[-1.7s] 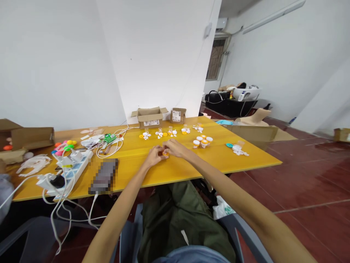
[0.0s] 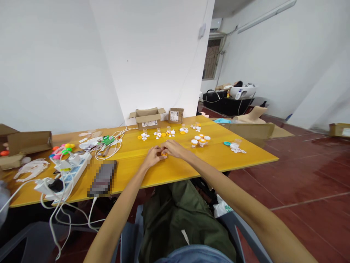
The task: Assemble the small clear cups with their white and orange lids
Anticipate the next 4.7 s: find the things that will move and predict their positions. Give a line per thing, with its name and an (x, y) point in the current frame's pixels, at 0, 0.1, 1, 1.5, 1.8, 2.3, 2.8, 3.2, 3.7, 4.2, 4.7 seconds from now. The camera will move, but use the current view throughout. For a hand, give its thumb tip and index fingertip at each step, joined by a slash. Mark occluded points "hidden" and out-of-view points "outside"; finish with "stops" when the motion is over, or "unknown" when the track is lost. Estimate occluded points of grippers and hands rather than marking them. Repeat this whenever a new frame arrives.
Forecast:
small clear cup: hidden hidden (168, 143) (168, 143) (165, 146) (164, 150) stops
right hand: (165, 152)/(162, 154) (165, 152)/(162, 154) (170, 139)/(167, 137) (168, 144)/(165, 143) (164, 147)/(161, 146) (165, 150)/(160, 151) (165, 150)/(161, 151) (162, 152)/(163, 150) (161, 153)/(163, 150) (158, 153)/(165, 150) (159, 152)/(165, 149)

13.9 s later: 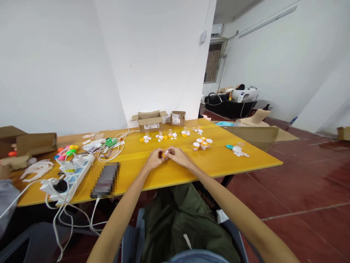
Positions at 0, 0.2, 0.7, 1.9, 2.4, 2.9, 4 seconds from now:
left hand: (169, 158)/(165, 155) (170, 157)/(165, 153) (168, 155)/(164, 150) (168, 156)/(166, 151) (168, 158)/(166, 153) (169, 158)/(165, 155) (164, 154)/(162, 148)

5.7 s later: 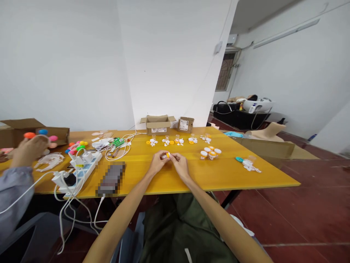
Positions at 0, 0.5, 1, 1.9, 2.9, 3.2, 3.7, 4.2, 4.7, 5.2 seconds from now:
orange and white lid: (168, 156) (169, 156) (169, 157) (170, 155) (169, 155) (168, 155) (170, 154) (170, 156) (185, 155) (213, 159)
small clear cup: (169, 157) (170, 158) (170, 159) (171, 157) (169, 157) (169, 157) (171, 156) (171, 157) (187, 157) (213, 162)
right hand: (168, 155)/(167, 157) (168, 155)/(168, 158) (169, 155)/(168, 158) (169, 154)/(168, 156) (170, 152)/(170, 157) (169, 152)/(169, 156) (171, 151)/(171, 157) (172, 152)/(171, 156) (185, 152)/(186, 155) (210, 160)/(210, 158)

